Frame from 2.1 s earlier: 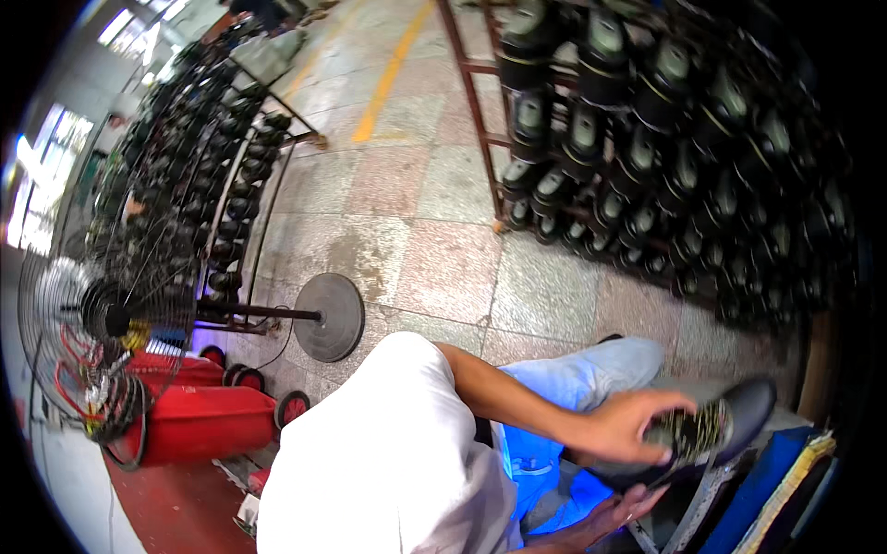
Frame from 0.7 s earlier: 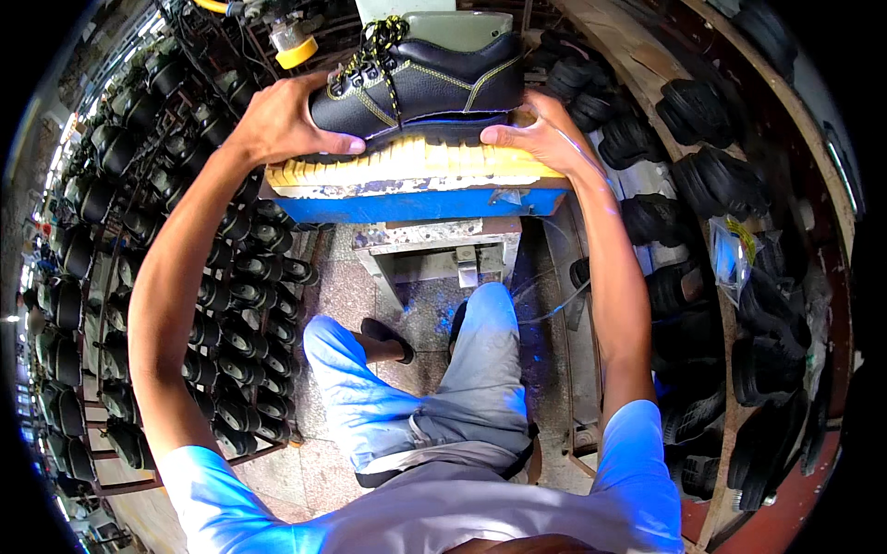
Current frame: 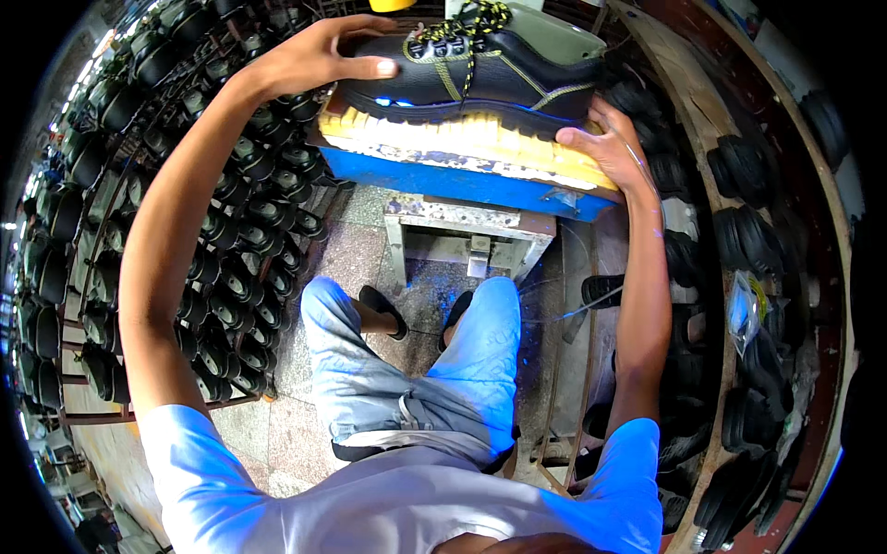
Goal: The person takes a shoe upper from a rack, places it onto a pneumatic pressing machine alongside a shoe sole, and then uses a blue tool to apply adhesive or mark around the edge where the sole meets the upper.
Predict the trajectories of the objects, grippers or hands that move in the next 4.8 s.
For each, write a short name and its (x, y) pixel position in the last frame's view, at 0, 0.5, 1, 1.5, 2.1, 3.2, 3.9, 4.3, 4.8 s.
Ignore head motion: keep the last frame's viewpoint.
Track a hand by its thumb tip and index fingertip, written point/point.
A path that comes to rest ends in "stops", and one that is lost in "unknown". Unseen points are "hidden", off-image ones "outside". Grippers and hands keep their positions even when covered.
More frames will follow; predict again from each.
black shoe upper with yellow laces on a green last: (471, 66) (469, 62) (486, 69) (490, 73) (480, 72) (496, 152) (469, 149) (413, 123) (413, 94)
black rubber shoe sole: (464, 115) (464, 112) (474, 116) (484, 116) (468, 109) (488, 186) (462, 191) (407, 147) (421, 113)
blue marking pen with clear tube: (629, 155) (625, 144) (640, 158) (634, 167) (644, 177) (649, 291) (551, 286) (499, 224) (573, 190)
blue turntable platform with yellow padding: (468, 159) (467, 158) (469, 164) (468, 165) (471, 163) (484, 214) (441, 201) (442, 172) (456, 154)
left hand: (381, 82)/(386, 27) (370, 87)/(390, 31) (435, 96)/(410, 33) (422, 100)/(414, 31) (364, 100)/(377, 37) (540, 307)/(560, 287) (488, 290)/(496, 275) (359, 205)/(347, 197) (365, 159)/(342, 143)
right hand: (554, 138)/(560, 102) (558, 136)/(567, 98) (559, 139)/(575, 91) (556, 138)/(564, 97) (572, 120)/(574, 94) (648, 290)/(625, 255) (530, 254)/(511, 233) (455, 184)/(440, 165) (537, 141)/(525, 124)

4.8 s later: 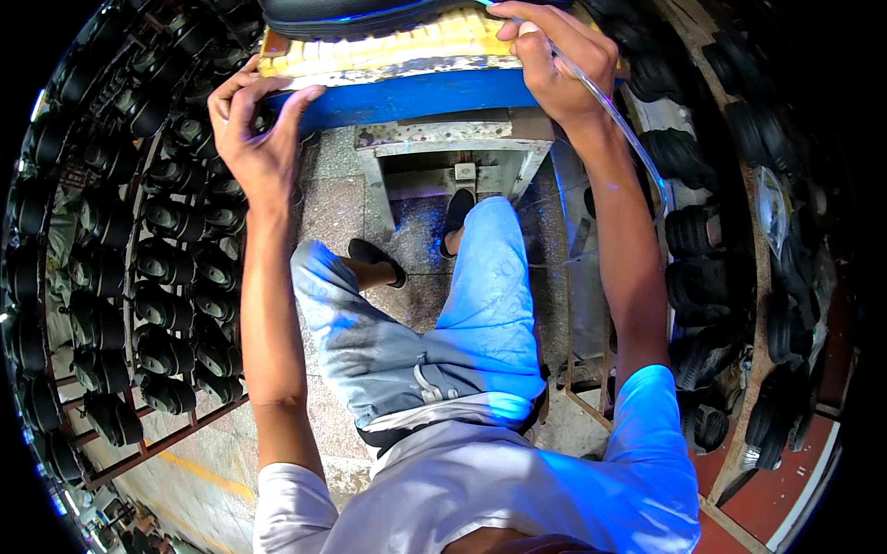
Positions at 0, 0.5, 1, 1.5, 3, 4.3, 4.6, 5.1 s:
black shoe upper with yellow laces on a green last: (360, 6) (524, 1) (445, 10) hidden outside (288, 221) (322, 173) hidden
black rubber shoe sole: (374, 24) (453, 6) (446, 45) (471, 8) (449, 15) outside outside outside
blue marking pen with clear tube: (579, 76) (614, 129) (575, 122) (551, 101) (652, 200) hidden hidden hidden
blue turntable platform with yellow padding: (423, 72) (440, 66) (452, 116) (453, 65) (452, 57) (494, 59) stops
left hand: (317, 90)/(285, 79) (300, 29)/(290, 14) (393, 161)/(397, 148) (268, 66)/(285, 49) (280, 89)/(285, 73) (304, 234)/(270, 211) (323, 181)/(330, 163) (287, 209)/(271, 201)
right hand: (525, 25)/(506, 8) (571, 66)/(553, 41) (525, 80)/(501, 55) (493, 23)/(480, 3) (606, 94)/(576, 62) (545, 35)/outside (582, 15)/outside outside

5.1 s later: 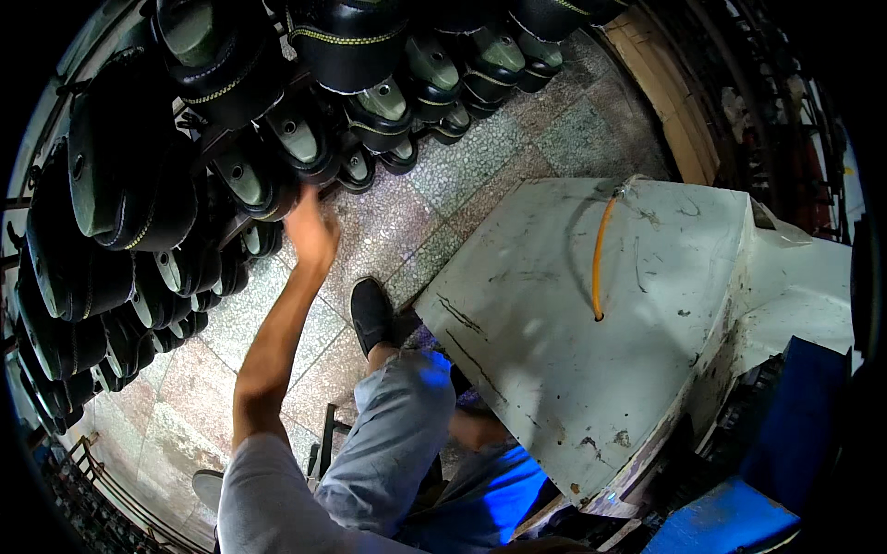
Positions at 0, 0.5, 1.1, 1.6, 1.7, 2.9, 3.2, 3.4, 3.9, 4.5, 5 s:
black shoe upper with yellow laces on a green last: hidden (304, 231) outside hidden hidden (786, 500) (785, 507) (782, 506) (775, 520) outside outside
black rubber shoe sole: (781, 512) (785, 498) hidden (731, 553) (742, 532) (745, 500) (746, 505) (747, 497) (749, 481) outside outside
blue marking pen with clear tube: hidden hidden hidden outside outside (719, 536) (713, 538) (711, 545) outside outside outside
blue turntable platform with yellow padding: (776, 457) (776, 457) (776, 457) (776, 457) (776, 457) (776, 457) (695, 510) (697, 507) (693, 519) outside outside
left hand: (331, 195)/(320, 166) (309, 218)/(288, 225) unknown

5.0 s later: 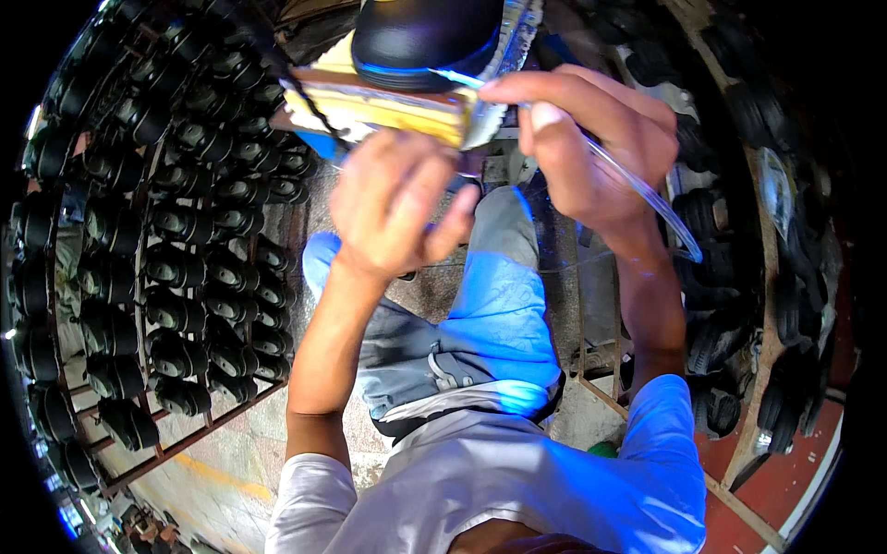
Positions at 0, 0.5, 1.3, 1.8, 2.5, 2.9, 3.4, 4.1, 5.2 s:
black shoe upper with yellow laces on a green last: (427, 30) outside outside outside (451, 4) outside outside (301, 233) hidden
black rubber shoe sole: (420, 78) (410, 14) (450, 9) (479, 3) (427, 52) (451, 8) (435, 4) outside outside
blue marking pen with clear tube: (589, 143) (567, 78) (538, 72) (610, 97) (711, 165) (651, 180) (612, 67) hidden hidden
blue turntable platform with yellow padding: (395, 111) (420, 63) (430, 76) (467, 58) (424, 93) (453, 62) (444, 59) (435, 47) (435, 47)
left hand: (463, 182)/(445, 156) (306, 77)/(273, 70) (272, 103)/(294, 65) (267, 59)/(284, 40) outside (283, 83)/(290, 68) outside (318, 239)/(293, 211) (284, 280)/(275, 293)
right hand: (534, 104)/(500, 89) (520, 25)/(494, 8) (480, 26)/(462, 12) (572, 40)/(558, 19) (683, 108)/(670, 85) (608, 85)/(575, 42) (495, 24)/outside (540, 1)/outside outside

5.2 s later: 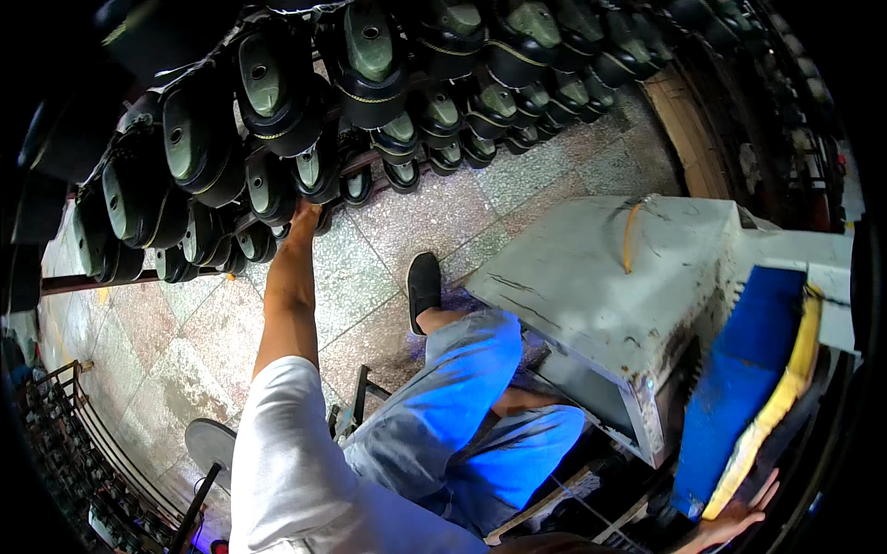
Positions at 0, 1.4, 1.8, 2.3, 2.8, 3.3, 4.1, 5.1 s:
black shoe upper with yellow laces on a green last: hidden (806, 412) (792, 396) (793, 399) (790, 419) (789, 409) (743, 510) (770, 436)
black rubber shoe sole: (793, 422) (761, 420) (761, 420) (761, 416) (750, 394) (761, 419) (714, 519) (755, 438)
blue marking pen with clear tube: hidden (717, 494) (721, 497) (726, 496) (726, 493) (720, 503) outside (702, 527)
blue turntable platform with yellow padding: (751, 395) (751, 395) (751, 395) (715, 420) (708, 416) (712, 416) (680, 445) (705, 412)
left hand: (325, 198)/(303, 195) (779, 435)/(846, 360) (781, 407)/(825, 318) (812, 360)/(836, 321) (827, 399)/(834, 340) (818, 350)/(829, 300) (637, 549)/outside (720, 424)/(744, 432)
right hand: (767, 512)/(778, 477) (739, 469)/(772, 427) (741, 471)/(768, 428) (741, 464)/(766, 426) (742, 460)/(768, 422) (752, 473)/(768, 434) outside (734, 501)/(748, 494)

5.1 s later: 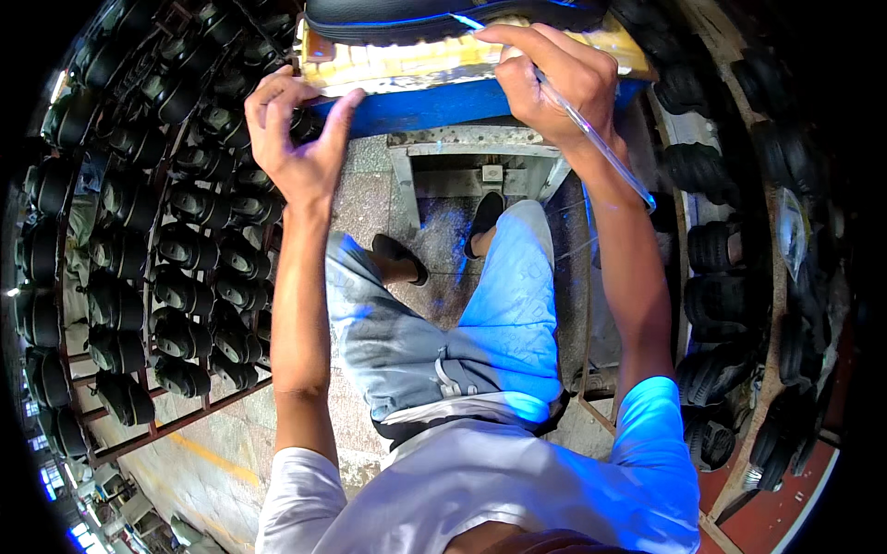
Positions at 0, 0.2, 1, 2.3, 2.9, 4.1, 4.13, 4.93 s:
black shoe upper with yellow laces on a green last: (443, 10) outside outside outside outside (298, 284) (294, 287) hidden
black rubber shoe sole: (437, 30) (457, 20) (488, 17) (481, 34) (439, 14) outside outside outside
blue marking pen with clear tube: (561, 102) (616, 109) (562, 95) (747, 243) (623, 80) hidden hidden (677, 54)
blue turntable platform with yellow padding: (457, 80) (460, 72) (468, 82) (463, 73) (451, 73) (486, 29) stops
left hand: (352, 94)/(313, 88) (330, 73)/(301, 67) (302, 85)/(324, 55) (305, 30)/(314, 16) outside (281, 272)/(275, 266) (280, 276)/(272, 270) (323, 359)/(332, 372)
right hand: (518, 51)/(488, 31) (586, 51)/(563, 30) (509, 42)/(490, 24) (716, 176)/(689, 137) (528, 41)/(567, 10) (700, 11)/(695, 10) (698, 9)/(693, 9) (659, 56)/(635, 21)

